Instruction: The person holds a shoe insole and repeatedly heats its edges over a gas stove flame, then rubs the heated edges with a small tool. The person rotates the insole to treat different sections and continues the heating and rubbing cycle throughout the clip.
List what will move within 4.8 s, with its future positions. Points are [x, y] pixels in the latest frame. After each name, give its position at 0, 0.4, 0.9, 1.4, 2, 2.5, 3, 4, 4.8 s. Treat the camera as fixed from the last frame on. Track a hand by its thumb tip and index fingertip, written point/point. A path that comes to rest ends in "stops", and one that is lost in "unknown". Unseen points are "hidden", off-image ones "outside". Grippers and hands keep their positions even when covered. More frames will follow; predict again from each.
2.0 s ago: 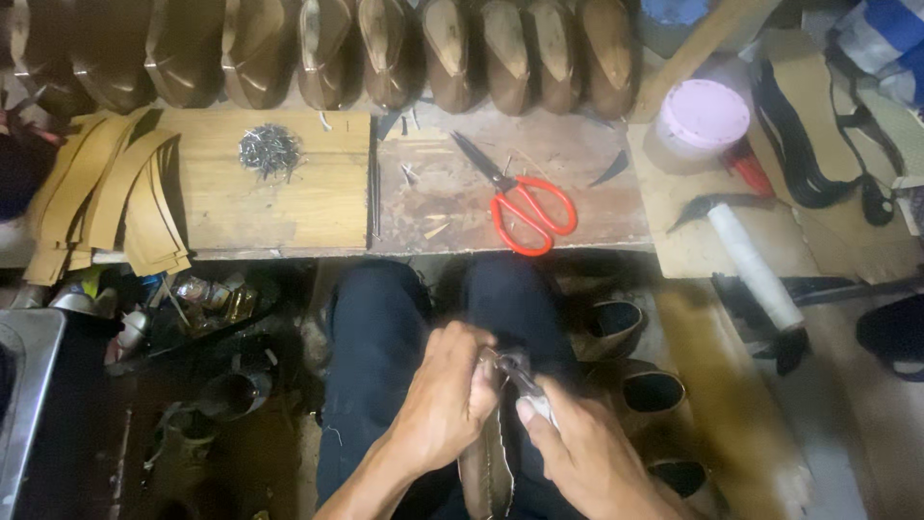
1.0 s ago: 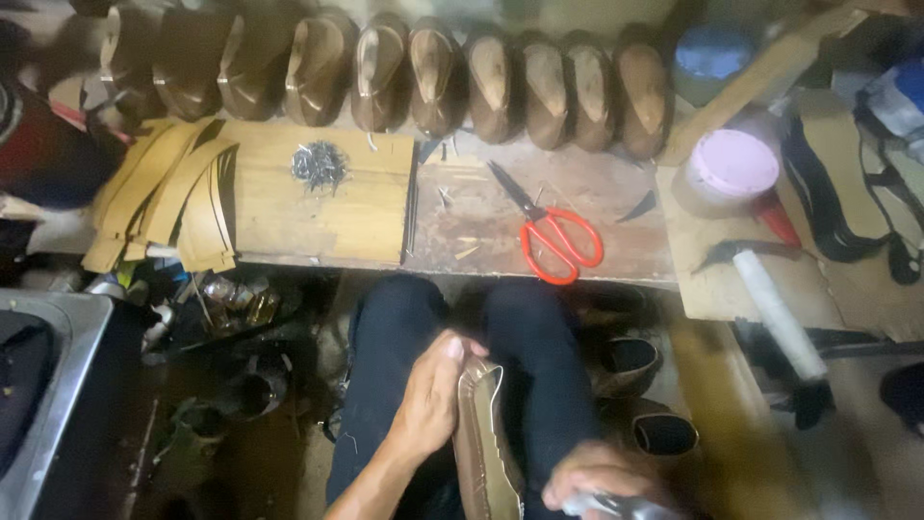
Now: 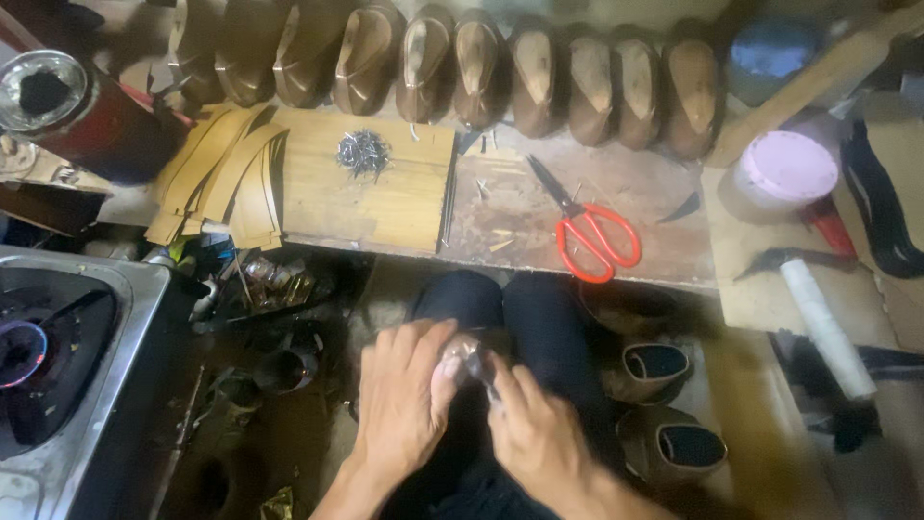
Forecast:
brown shoe on a wooden last: [469, 361] [479, 364] [480, 367] [478, 370] [476, 373] [455, 367] [501, 341] stops
metal lasting pliers with white-wrapped handles: [487, 381] [493, 406] [483, 419] [478, 431] [480, 452] [484, 465] [533, 478] [504, 456] [504, 456]
hammer with white handle: [823, 322] [823, 322] [823, 322] [823, 322] [823, 322] [823, 322] [823, 322] [804, 300] [568, 369]
left hand: [453, 365]/[450, 325] [455, 374]/[456, 338] [449, 387]/[460, 355] [447, 397]/[461, 360] [448, 423]/[468, 378] [399, 382]/[421, 345] [459, 389]/[447, 322] [453, 381]/[452, 337] [460, 376]/[434, 313]
right hand: [496, 405]/[494, 355] [486, 429]/[481, 389] [478, 445]/[476, 406] [471, 446]/[475, 395] [475, 481]/[464, 447] [500, 495]/[494, 450] [560, 488]/[551, 434] [749, 277]/[768, 260] [567, 388]/[566, 365]

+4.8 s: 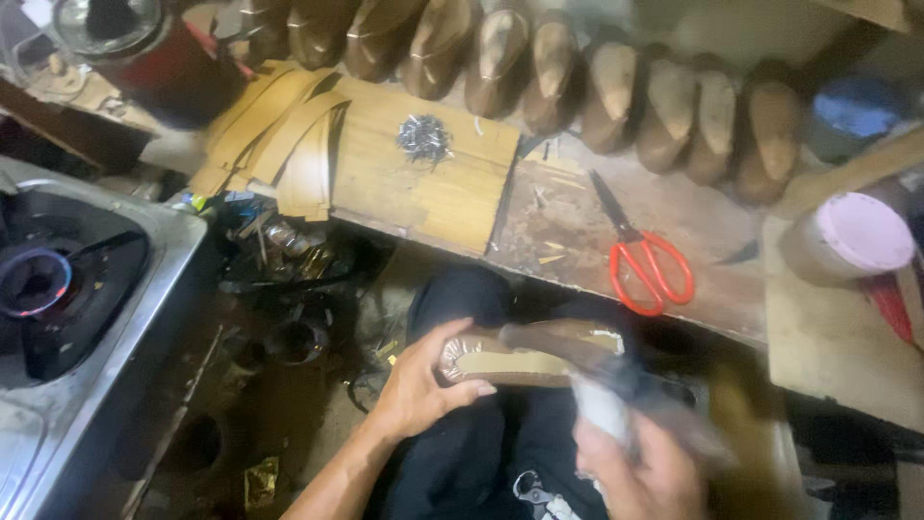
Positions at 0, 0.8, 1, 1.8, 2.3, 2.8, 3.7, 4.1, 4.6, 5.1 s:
brown shoe on a wooden last: [528, 357] [534, 352] [536, 353] [536, 349] [521, 357] [526, 357] [529, 359] [530, 362] [553, 369] [552, 369]
hammer with white handle: [603, 407] [526, 394] [591, 440] [547, 416] [669, 425] [598, 425] [565, 394] [619, 406] [774, 481] [655, 412]
left hand: [485, 391]/[466, 320] [484, 389]/[468, 320] [488, 391]/[471, 324] [484, 379]/[473, 316] [483, 390]/[463, 324] [482, 395]/[461, 326] [483, 397]/[465, 331] [489, 406]/[483, 328] [520, 401]/[543, 321] [526, 410]/[545, 321]
right hand: [596, 425]/[596, 399] [508, 431]/[508, 399] [558, 461]/[545, 418] [531, 421]/[531, 382] [585, 428]/[575, 405] [544, 439]/[543, 386] [560, 427]/[564, 387] [592, 431]/[604, 403] [682, 457]/[679, 421] [623, 423]/[619, 403]

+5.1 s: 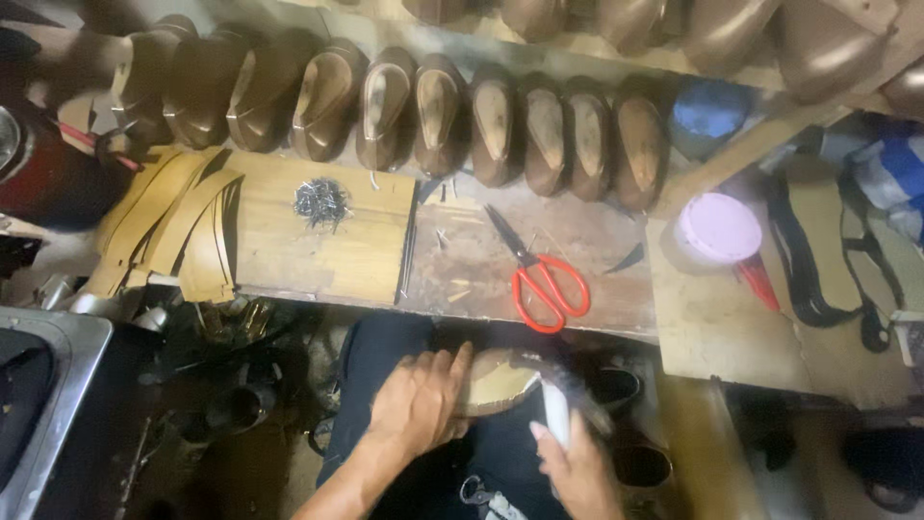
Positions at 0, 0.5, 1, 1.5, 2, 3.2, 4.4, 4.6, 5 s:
brown shoe on a wooden last: [479, 383] [480, 451] [486, 422] [465, 378] [451, 382] [440, 363] [455, 381] [459, 372] [457, 373]
hammer with white handle: [557, 412] [702, 363] [712, 365] stops
tan insole strip: hidden hidden hidden hidden [198, 266] outside [530, 376] [482, 384] [467, 385]
left hand: [462, 426]/[466, 339] [458, 463]/[454, 394] [439, 455]/[478, 410] [433, 401]/[437, 357] [177, 241]/[150, 219] outside [408, 392]/[410, 364] [388, 365]/[401, 349] [380, 368]/[398, 355]
right hand: [549, 420]/[547, 401] [695, 389]/[716, 362] [639, 390]/[649, 373] [471, 413]/[471, 405] [450, 394]/[454, 387] [432, 375]/[429, 356] [567, 382]/[565, 366] [522, 386]/[521, 371] [501, 382]/[501, 371]

